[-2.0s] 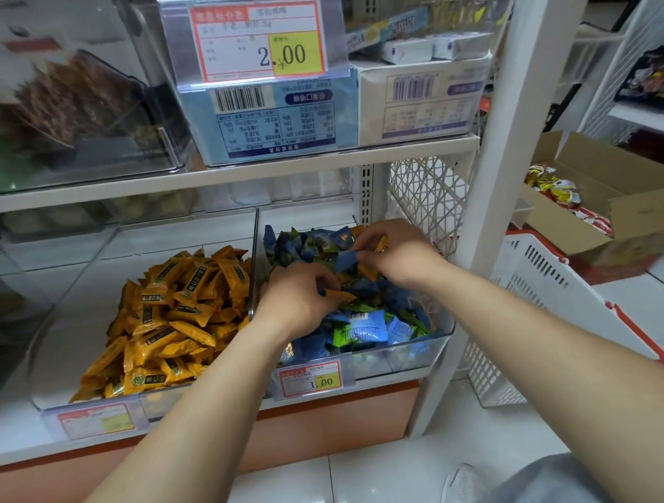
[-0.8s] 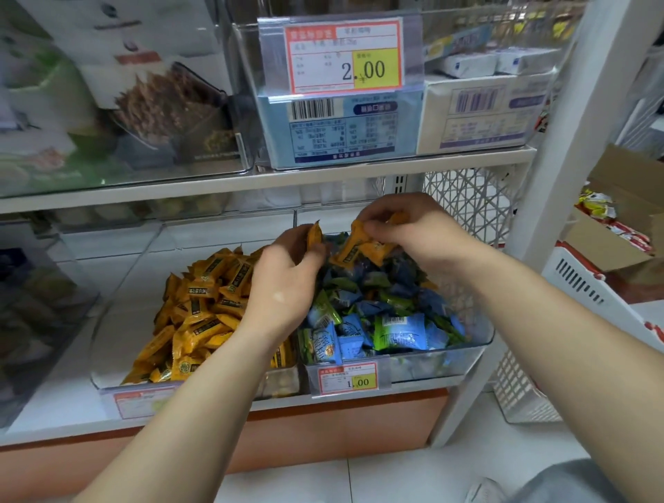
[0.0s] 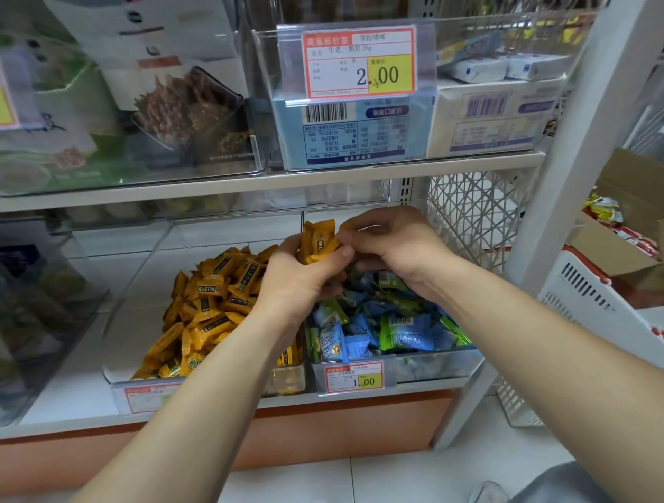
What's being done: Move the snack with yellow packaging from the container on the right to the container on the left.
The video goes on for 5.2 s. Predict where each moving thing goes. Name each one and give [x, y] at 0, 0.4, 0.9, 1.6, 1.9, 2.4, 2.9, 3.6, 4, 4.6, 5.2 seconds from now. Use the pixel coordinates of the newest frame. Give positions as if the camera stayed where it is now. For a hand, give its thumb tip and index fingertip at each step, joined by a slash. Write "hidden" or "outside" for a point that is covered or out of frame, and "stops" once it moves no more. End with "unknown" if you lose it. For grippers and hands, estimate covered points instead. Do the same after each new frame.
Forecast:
bunch of yellow snack packets: [324, 240] [242, 248] hidden hidden hidden hidden hidden hidden hidden hidden hidden
yellow snack packet: hidden hidden hidden [377, 295] [374, 296] [328, 259] [296, 260] [305, 266] [292, 264] [287, 272] [295, 255]
bunch of yellow snack packets: hidden hidden hidden hidden hidden hidden hidden hidden [344, 294] [329, 300] [356, 273]
left hand: [352, 250]/[336, 242] [260, 253]/[229, 214] [393, 329]/[386, 298] [377, 331]/[368, 320] [380, 331]/[371, 318] [339, 262]/[335, 242] [313, 260]/[303, 246] [318, 265]/[308, 256] [305, 264]/[294, 258] [301, 270]/[292, 260] [302, 260]/[288, 257]
right hand: [339, 233]/[343, 232] [366, 269]/[361, 261] [419, 295]/[406, 291] [377, 304]/[363, 286] [366, 296]/[367, 292] [346, 241]/[344, 244] [329, 325]/[324, 298] [350, 257]/[344, 245] [377, 306]/[386, 302] [321, 316]/[318, 281] [352, 275]/[341, 261]

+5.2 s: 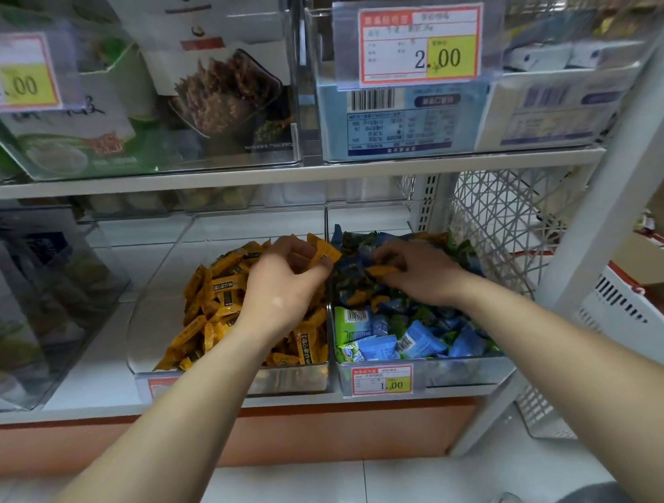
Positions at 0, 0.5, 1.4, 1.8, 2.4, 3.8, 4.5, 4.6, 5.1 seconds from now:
yellow snack packet: [323, 251] [320, 257] [322, 253] [308, 244] [287, 239] hidden hidden hidden hidden
bunch of yellow snack packets: [382, 272] [371, 296] [357, 299] [376, 264] [314, 247] hidden hidden hidden hidden
left hand: [330, 257]/[315, 252] [323, 261]/[310, 255] [327, 257]/[314, 253] [314, 243]/[300, 233] [298, 237]/[305, 230] [343, 295]/[331, 260] stops
right hand: [377, 274]/[366, 259] [374, 320]/[351, 286] [341, 311]/[337, 298] [365, 250]/[362, 247] [321, 255]/[299, 228] [352, 353]/[341, 319] [355, 278]/[352, 266] [340, 326]/[340, 311] [347, 360]/[341, 315]

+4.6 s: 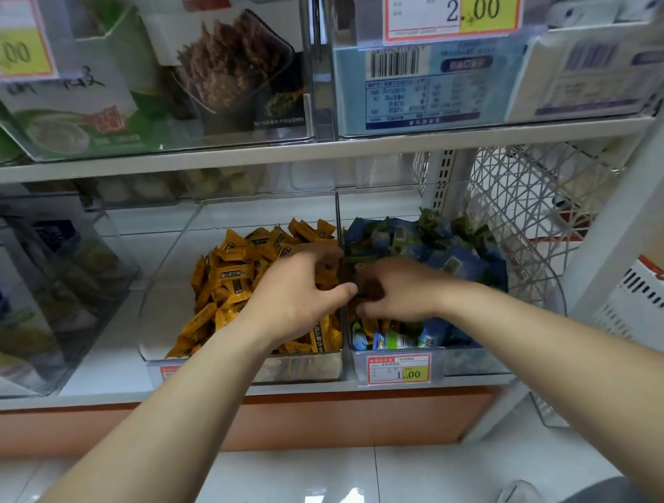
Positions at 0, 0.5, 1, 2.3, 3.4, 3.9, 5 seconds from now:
bunch of yellow snack packets: [367, 320] [362, 315] [369, 306] [400, 231] hidden hidden hidden
left hand: [355, 282]/[343, 246] [355, 284]/[343, 246] [357, 283]/[345, 247] [388, 248]/[373, 211] [325, 260]/[324, 240] [364, 278]/[353, 247] [328, 247]/[327, 249]
right hand: [353, 313]/[353, 298] [360, 348]/[353, 303] [361, 333]/[352, 307] [403, 237]/[382, 226] [339, 240]/[339, 242] [377, 279]/[372, 281] [349, 337]/[354, 315]

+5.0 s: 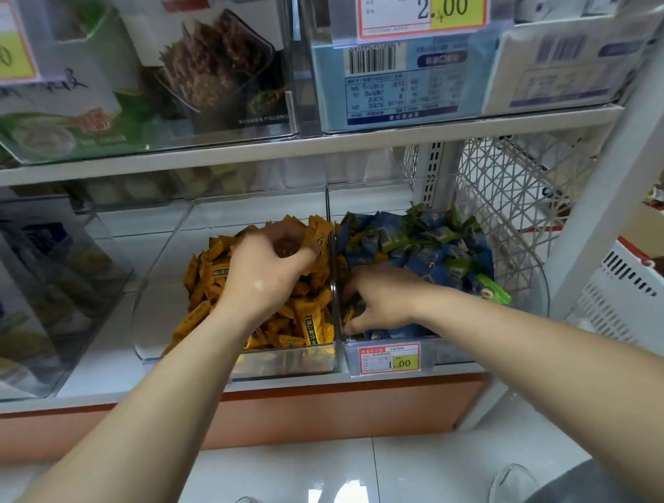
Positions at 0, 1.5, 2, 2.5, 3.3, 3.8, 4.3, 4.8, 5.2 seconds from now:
yellow snack packet: hidden hidden [348, 257] [332, 230] [328, 236] [328, 242] [328, 244] stops
left hand: [317, 242]/[315, 243] [283, 243]/[264, 204] [338, 258]/[335, 240] [342, 242]/[334, 238] [335, 247]/[321, 228] [335, 255]/[320, 238] [334, 257]/[323, 240] [334, 257]/[321, 241] [335, 262]/[324, 246]
right hand: [341, 330]/[346, 309] [342, 261]/[334, 252] [351, 244]/[348, 243] [355, 301]/[346, 284] [400, 248]/[399, 231] [380, 342]/[358, 318] [361, 295]/[361, 275] [377, 328]/[385, 337] [387, 328]/[376, 309]

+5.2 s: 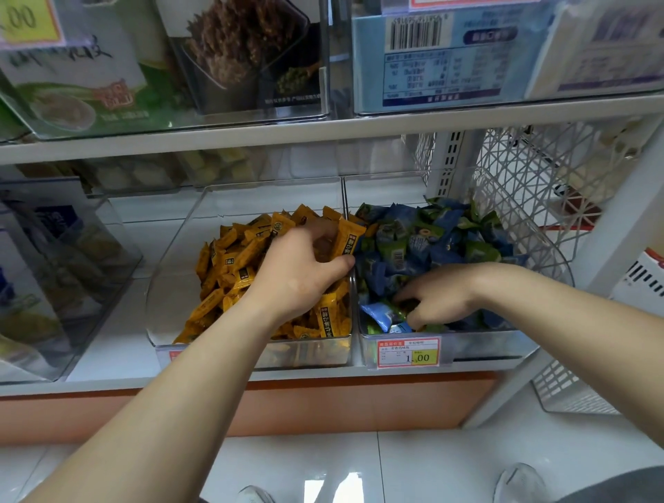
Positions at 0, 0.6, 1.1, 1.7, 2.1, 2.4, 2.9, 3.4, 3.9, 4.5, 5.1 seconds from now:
yellow snack packet: [348, 239] [347, 245] [344, 229] [357, 210] [356, 198] [349, 194] [343, 207] hidden hidden hidden hidden
bunch of yellow snack packets: [411, 317] [413, 314] [408, 250] [415, 209] [408, 193] [409, 195] [380, 208] hidden hidden hidden hidden
left hand: [354, 253]/[342, 236] [353, 256]/[339, 230] [353, 242]/[342, 229] [372, 221]/[372, 225] [387, 195]/[360, 193] [376, 195]/[370, 194] [376, 201]/[369, 200] [292, 227]/[258, 179] [369, 282]/[346, 241] [369, 282]/[348, 245] [367, 282]/[348, 246]
right hand: [404, 322]/[390, 303] [415, 349]/[403, 312] [384, 277]/[387, 267] [409, 224]/[411, 204] [407, 204]/[394, 194] [420, 189]/[410, 189] [379, 201]/[385, 195] [360, 301]/[357, 271] [406, 277]/[395, 258] [379, 312]/[368, 294] [389, 334]/[360, 321]

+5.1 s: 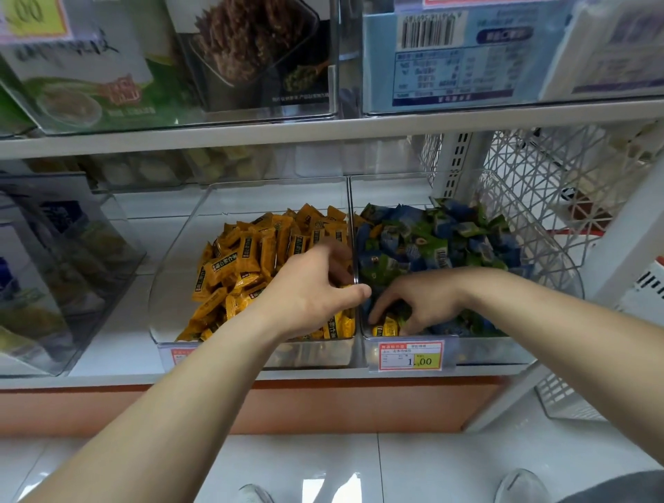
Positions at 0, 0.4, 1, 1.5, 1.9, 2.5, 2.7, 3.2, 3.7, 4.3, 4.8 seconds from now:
bunch of yellow snack packets: [387, 327] [392, 331] [402, 246] [311, 237] hidden hidden hidden hidden hidden hidden hidden
yellow snack packet: hidden hidden hidden hidden hidden [383, 244] [383, 246] [383, 253] [367, 266] [372, 236] [341, 230]
yellow snack packet: hidden hidden hidden [410, 327] [410, 327] [410, 327] [410, 327] [410, 327] [408, 326] [403, 259] [352, 229]
left hand: [371, 283]/[352, 247] [373, 288]/[354, 254] [403, 270]/[384, 212] [310, 223]/[300, 186] [372, 271]/[356, 229] [368, 265]/[358, 229] [368, 267]/[360, 230] [396, 255]/[384, 218] [384, 265]/[371, 248] [357, 232]/[361, 226] [354, 232]/[347, 217]
right hand: [392, 337]/[363, 322] [393, 352]/[370, 341] [398, 264]/[394, 233] [420, 201]/[416, 204] [376, 231]/[364, 225] [379, 246]/[378, 238] [392, 242]/[382, 236] [391, 241]/[379, 239] [400, 322]/[384, 321] [409, 229]/[410, 231] [385, 206]/[381, 210]

